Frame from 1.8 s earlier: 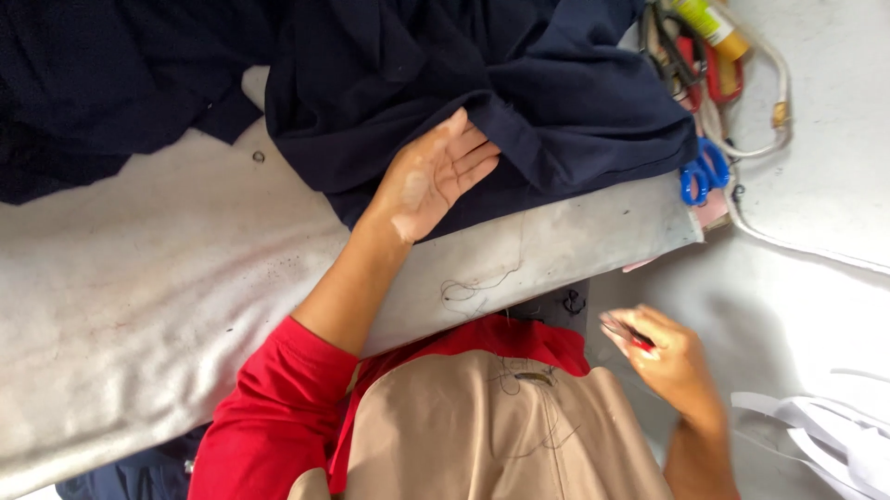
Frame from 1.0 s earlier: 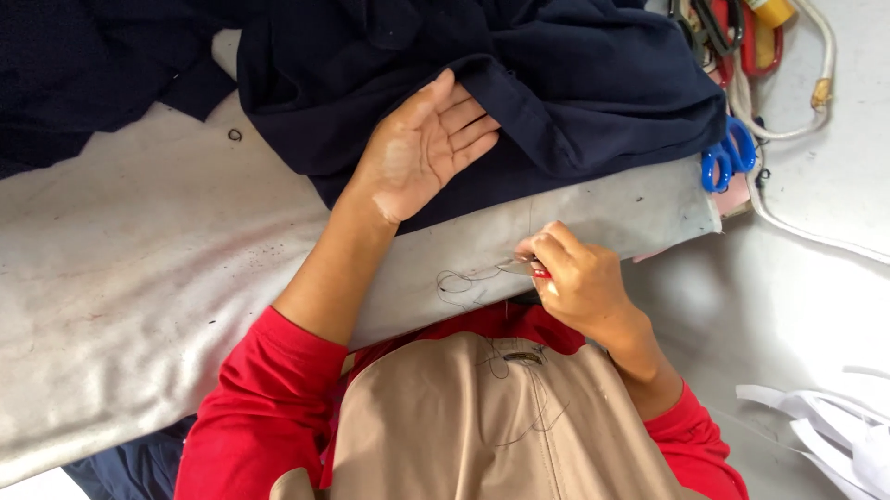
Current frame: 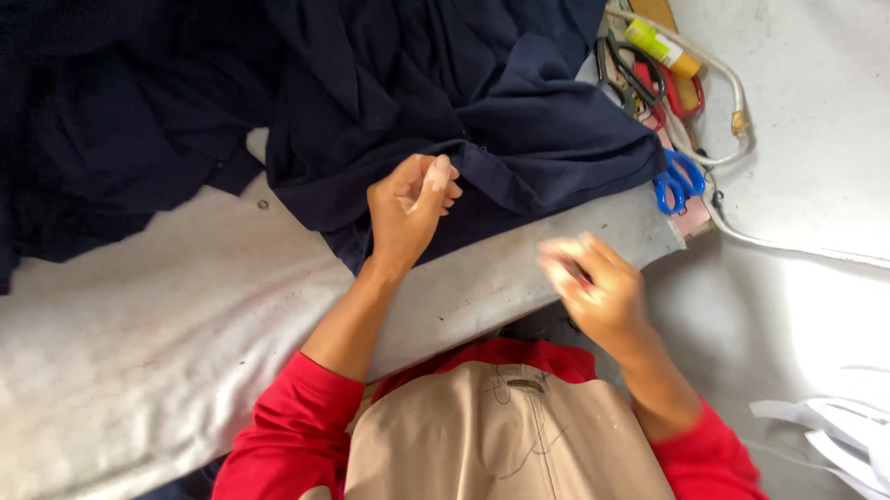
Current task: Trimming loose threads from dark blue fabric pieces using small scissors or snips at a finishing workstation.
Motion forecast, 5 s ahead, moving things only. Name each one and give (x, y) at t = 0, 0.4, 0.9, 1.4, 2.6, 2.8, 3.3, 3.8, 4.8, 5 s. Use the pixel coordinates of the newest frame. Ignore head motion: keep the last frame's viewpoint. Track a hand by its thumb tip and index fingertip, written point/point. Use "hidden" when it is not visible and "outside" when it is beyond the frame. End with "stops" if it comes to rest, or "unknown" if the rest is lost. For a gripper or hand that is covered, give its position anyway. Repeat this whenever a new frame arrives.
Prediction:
navy blue garment: (452, 108) (442, 92) (446, 97) (447, 102) (459, 121) (461, 119) (460, 123) (469, 128) (354, 81) (377, 63)
red thread snips: (577, 271) (531, 190) (556, 173) (508, 205) (662, 371) (680, 389) (600, 286) (614, 235) (643, 129) (751, 103)
left hand: (446, 161)/(456, 174) (464, 177)/(473, 135) (464, 177)/(474, 172) (426, 152)/(438, 159) (352, 118)/(360, 128) (364, 125)/(365, 118) (358, 117)/(372, 119) (360, 121)/(371, 122) unknown
right hand: (546, 258)/(538, 252) (513, 195)/(511, 182) (525, 173)/(522, 180) (471, 201)/(495, 188) (694, 468)/(696, 483) (662, 388)/(653, 384) (592, 286)/(596, 279) (651, 431)/(654, 452) (649, 151)/(647, 127) (732, 119)/(745, 109)

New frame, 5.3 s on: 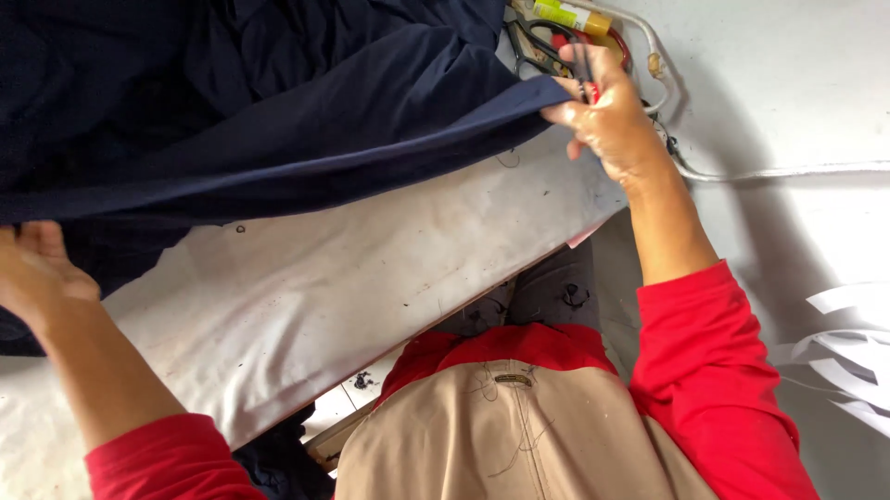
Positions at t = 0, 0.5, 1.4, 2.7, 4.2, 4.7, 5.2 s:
navy blue garment: (341, 125) (351, 137) (353, 142) (310, 96) (325, 103) (287, 51) (370, 35)
red thread snips: (587, 81) (559, 172) (577, 205) (496, 129) stops
blue-handled scissors: (603, 131) (603, 131) (603, 131) (570, 234) (472, 43) outside (549, 17)
left hand: outside/(0, 219) (97, 251)/(93, 244) (493, 216)/(518, 222) (346, 135)/(352, 143) (342, 155)/(353, 144) (186, 112)/(172, 157) (208, 64)/(212, 21)
right hand: (554, 114)/(559, 71) (560, 187)/(563, 176) (557, 201)/(571, 185) (555, 259)/(557, 231) (437, 79)/(468, 88) outside unknown

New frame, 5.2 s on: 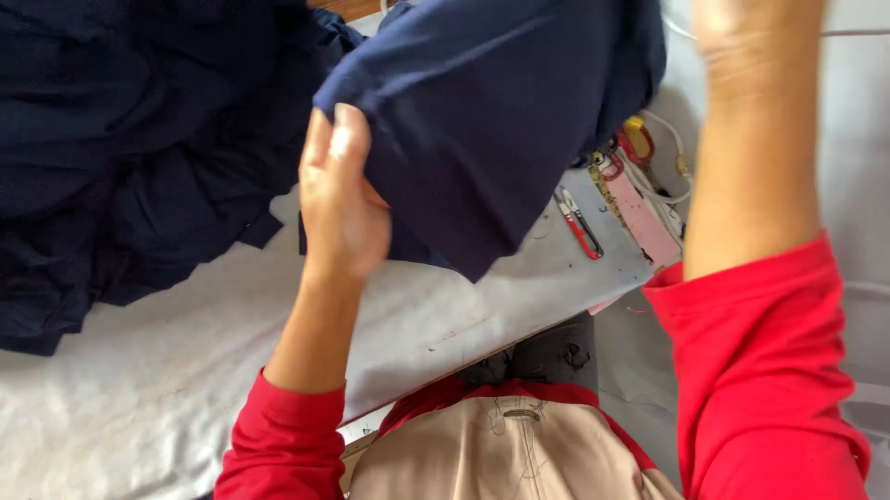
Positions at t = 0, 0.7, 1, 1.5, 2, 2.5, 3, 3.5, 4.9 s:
navy blue garment: (487, 111) (475, 156) (463, 146) (467, 147) (478, 136) (487, 155) (485, 130) stops
blue-handled scissors: (615, 112) (615, 182) (578, 160) (532, 80) (485, 239) (512, 294) (541, 288) (548, 280) (546, 272)
left hand: (355, 118)/(362, 82) (354, 162)/(360, 156) (364, 156)/(379, 153) (349, 151)/(383, 169) (391, 168)/(410, 181) (415, 173)/(464, 196) (449, 197)/(447, 200) (458, 232)/(468, 222) (452, 235)/(449, 202)

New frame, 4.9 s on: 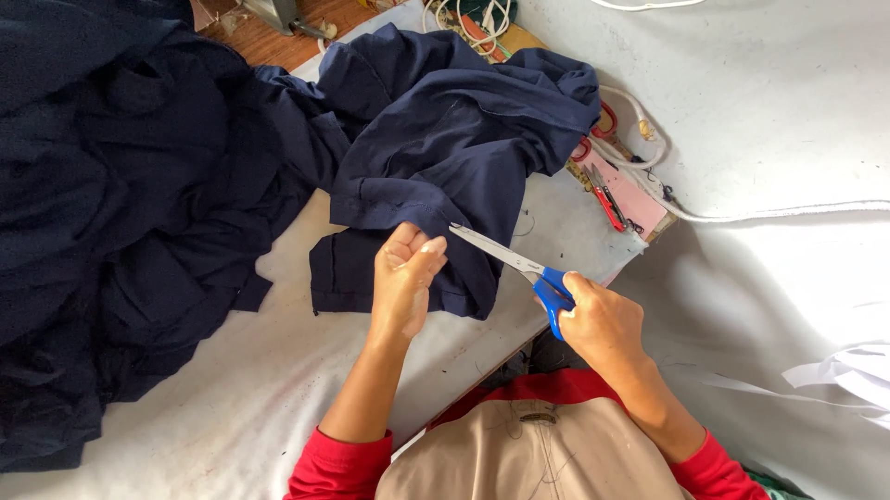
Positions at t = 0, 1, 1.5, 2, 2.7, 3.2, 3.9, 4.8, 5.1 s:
blue-handled scissors: (533, 271) (517, 259) (516, 269) (506, 253) (480, 242) (478, 243) (464, 233) (471, 230) (483, 234)
left hand: (435, 255)/(424, 224) (420, 245)/(407, 218) (420, 245)/(403, 216) (415, 241)/(396, 210) (410, 240)/(388, 211) (399, 235)/(379, 208) (402, 239)/(384, 215) (414, 230)/(379, 189) (421, 233)/(386, 193)
right hand: (554, 303)/(565, 294) (529, 296)/(551, 289) (519, 310)/(550, 294) (533, 290)/(538, 281) (493, 282)/(518, 270) (487, 279)/(515, 270) (478, 268)/(501, 259) (477, 264)/(504, 255) (514, 262)/(520, 263)

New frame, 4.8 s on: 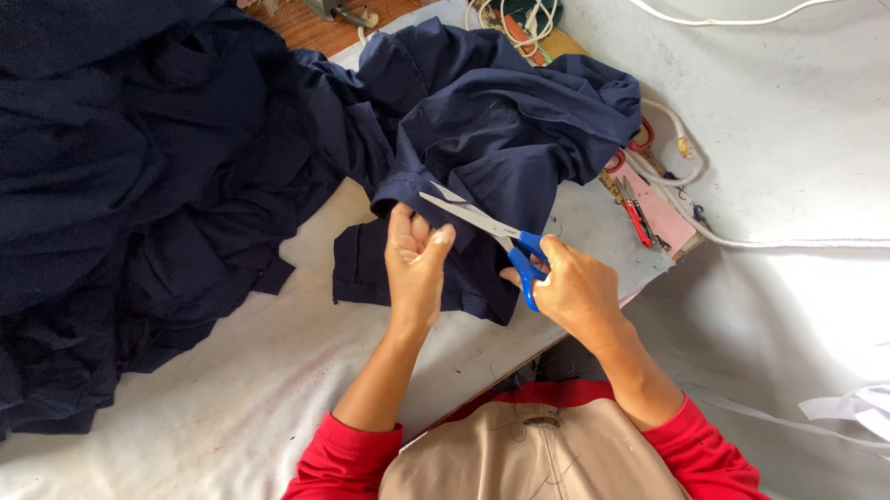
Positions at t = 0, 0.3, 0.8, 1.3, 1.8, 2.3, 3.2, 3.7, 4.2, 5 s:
blue-handled scissors: (503, 232) (514, 237) (523, 249) (528, 251) (521, 246) (511, 242) (534, 255) (541, 252) (535, 248) (517, 244)
left hand: (449, 226)/(416, 183) (454, 230)/(422, 187) (429, 227)/(419, 201) (438, 230)/(421, 198) (443, 226)/(433, 198) (446, 225)/(453, 243) (450, 226)/(428, 189) (459, 239)/(434, 198) (459, 238)/(437, 198) (454, 228)/(432, 191)
right hand: (507, 267)/(535, 259) (545, 268)/(549, 269) (547, 290)/(552, 279) (550, 287)/(558, 280) (544, 283)/(553, 276) (510, 285)/(545, 270) (556, 293)/(559, 284) (574, 289)/(575, 286) (563, 283)/(570, 282) (541, 285)/(556, 276)

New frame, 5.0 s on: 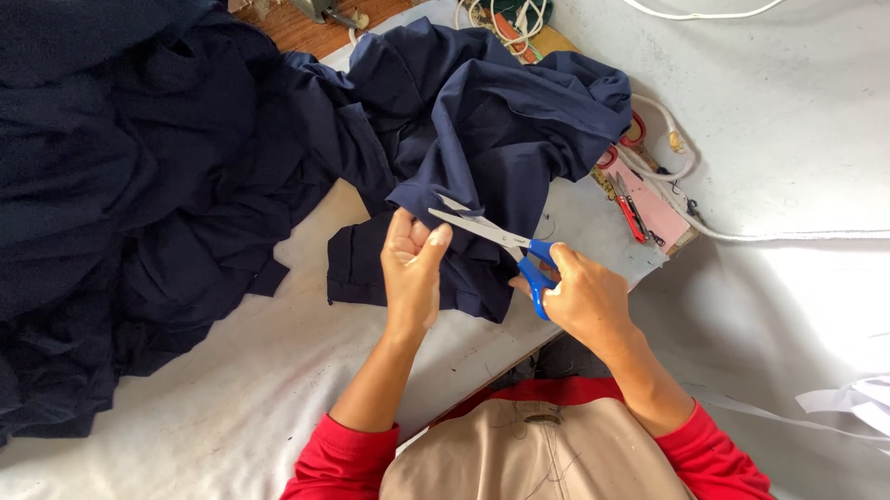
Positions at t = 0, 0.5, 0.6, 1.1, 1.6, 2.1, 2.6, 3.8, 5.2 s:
navy blue garment: (470, 143) (469, 141) (472, 140) (477, 141) (470, 142) (470, 141) (469, 142) (460, 163) (420, 200)
blue-handled scissors: (510, 242) (514, 241) (513, 240) (546, 208) (531, 250) (545, 271) (546, 258) (539, 207) (650, 193)
left hand: (446, 227)/(424, 191) (461, 236)/(431, 192) (466, 240)/(436, 194) (496, 255)/(470, 208) (464, 236)/(463, 229) (471, 239)/(458, 210) (479, 247)/(463, 217) (532, 303)/(531, 297) (244, 319)/(237, 284)
right hand: (534, 282)/(549, 273) (537, 283)/(550, 274) (533, 284)/(548, 275) (521, 245)/(528, 233) (527, 289)/(552, 280) (544, 307)/(572, 303) (558, 289)/(577, 292) (527, 252)/(548, 231) (629, 223)/(629, 220)

